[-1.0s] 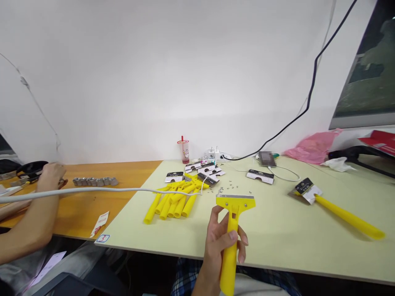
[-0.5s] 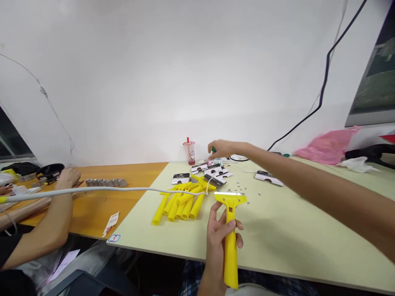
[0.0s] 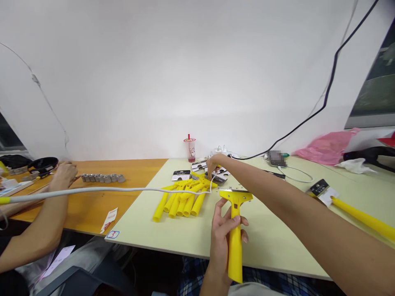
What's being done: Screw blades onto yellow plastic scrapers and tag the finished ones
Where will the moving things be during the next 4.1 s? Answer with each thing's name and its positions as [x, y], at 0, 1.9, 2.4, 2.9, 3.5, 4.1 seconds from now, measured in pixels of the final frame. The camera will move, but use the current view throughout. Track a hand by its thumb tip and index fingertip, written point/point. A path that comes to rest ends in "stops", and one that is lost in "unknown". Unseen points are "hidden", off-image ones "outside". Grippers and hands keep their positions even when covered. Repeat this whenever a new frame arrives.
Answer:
yellow plastic scraper: [235, 229] [258, 194] [269, 207] [276, 224] [254, 208] [255, 234]
black and white tag card: [218, 179] [275, 217] [284, 229] [288, 232] [262, 193] [249, 202]
green and yellow screwdriver: hidden [294, 218] [297, 219] [302, 221] [298, 244] [294, 275]
left hand: [241, 215]/[227, 198] [261, 184]/[246, 170] [277, 200]/[267, 184] [278, 212]/[274, 209] [228, 184]/[230, 179] [238, 205]/[229, 194]
right hand: [204, 181]/[212, 173] [254, 198]/[261, 209] [261, 201]/[264, 208] [260, 192]/[260, 201] [255, 211]/[240, 203] [252, 242]/[238, 214]

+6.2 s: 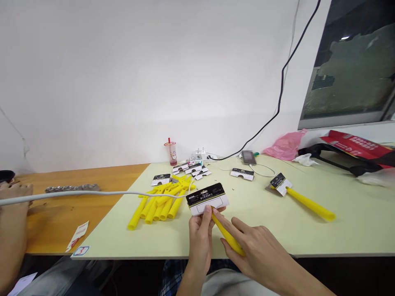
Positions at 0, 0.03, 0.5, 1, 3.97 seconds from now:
yellow plastic scraper: [223, 228] [223, 228] [224, 227] [231, 224] [281, 201]
black and white tag card: [207, 199] [207, 199] [207, 198] [213, 197] [264, 183]
left hand: [211, 204]/[213, 201] [211, 204]/[213, 201] [211, 205]/[211, 199] [210, 204]/[208, 195] unknown
right hand: [226, 235]/[213, 206] [226, 236]/[213, 207] [232, 237]/[215, 205] [238, 232]/[221, 200] unknown

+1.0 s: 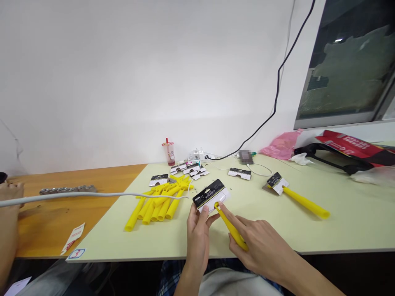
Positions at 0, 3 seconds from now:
yellow plastic scraper: [228, 224] [277, 200]
black and white tag card: [210, 197] [261, 182]

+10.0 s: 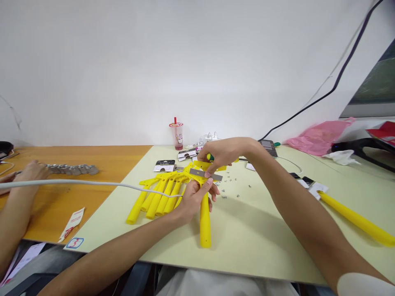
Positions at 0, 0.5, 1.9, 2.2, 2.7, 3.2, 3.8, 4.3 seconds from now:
green and yellow screwdriver: [223, 159] [224, 158] [235, 142] [235, 142] [234, 144] [231, 144] [244, 148] [245, 134]
yellow plastic scraper: [204, 208] [201, 209] [199, 211] [199, 211] [199, 210] [199, 210] [193, 188] [207, 158]
metal scraper blade: [206, 174] [205, 175] [206, 177] [206, 177] [206, 176] [206, 176] [190, 154] [207, 131]
yellow plastic clamp plate: [209, 165] [209, 164] [212, 149] [211, 153] [214, 160] [215, 159] [190, 147] [208, 124]
left hand: [216, 178]/[216, 193] [214, 177]/[213, 188] [214, 179]/[212, 190] [214, 179]/[211, 190] [214, 179]/[211, 189] [215, 179]/[212, 189] [202, 155]/[202, 165] [223, 132]/[220, 147]
right hand: [205, 182]/[210, 169] [203, 180]/[211, 168] [205, 151]/[200, 135] [204, 150]/[206, 146] [207, 157]/[212, 153] [210, 156]/[214, 153] [199, 147]/[197, 141] [212, 131]/[216, 132]

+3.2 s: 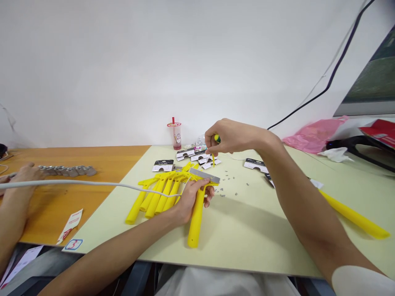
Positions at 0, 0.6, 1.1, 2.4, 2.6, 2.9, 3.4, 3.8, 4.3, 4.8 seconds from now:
green and yellow screwdriver: [229, 143] [241, 146] [242, 133] [250, 147] stops
yellow plastic scraper: [198, 208] [192, 187] [205, 157] [200, 171] [199, 172] [198, 173] [199, 173] [199, 171] [205, 169] [206, 168]
metal scraper blade: [205, 175] [188, 153] [205, 130] hidden hidden hidden hidden hidden hidden hidden
yellow plastic clamp plate: [213, 158] [188, 146] [206, 123] [216, 149] [216, 149] [215, 150] [216, 151] [215, 149] [219, 148] [219, 147]
left hand: [214, 178]/[211, 187] [200, 154]/[200, 164] [221, 131]/[217, 146] [212, 143]/[214, 154] [213, 138]/[215, 153] [213, 139]/[217, 153] [214, 139]/[220, 153] [212, 138]/[215, 153] [219, 140]/[223, 156] [220, 140]/[221, 155]
right hand: [208, 155]/[212, 152] [197, 146]/[195, 141] [209, 130]/[214, 131] [214, 146]/[226, 146] [211, 147]/[226, 147] [209, 147]/[227, 148] [210, 149]/[226, 149] [210, 151]/[220, 148] [215, 151]/[224, 148] [213, 156]/[223, 146]

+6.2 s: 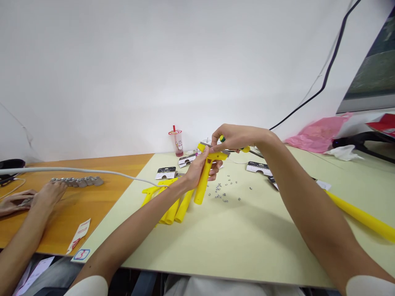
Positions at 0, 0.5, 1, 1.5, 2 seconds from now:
yellow plastic scraper: [204, 174] [204, 175] [205, 174] [205, 174] [206, 183]
left hand: [214, 143]/[219, 161] [213, 145]/[217, 161] [211, 144]/[218, 159] [208, 143]/[218, 161] [214, 160]/[212, 164]
right hand: [207, 154]/[217, 152] [208, 151]/[217, 150] [207, 150]/[213, 149] [206, 151]/[212, 151] [208, 159]/[212, 158]

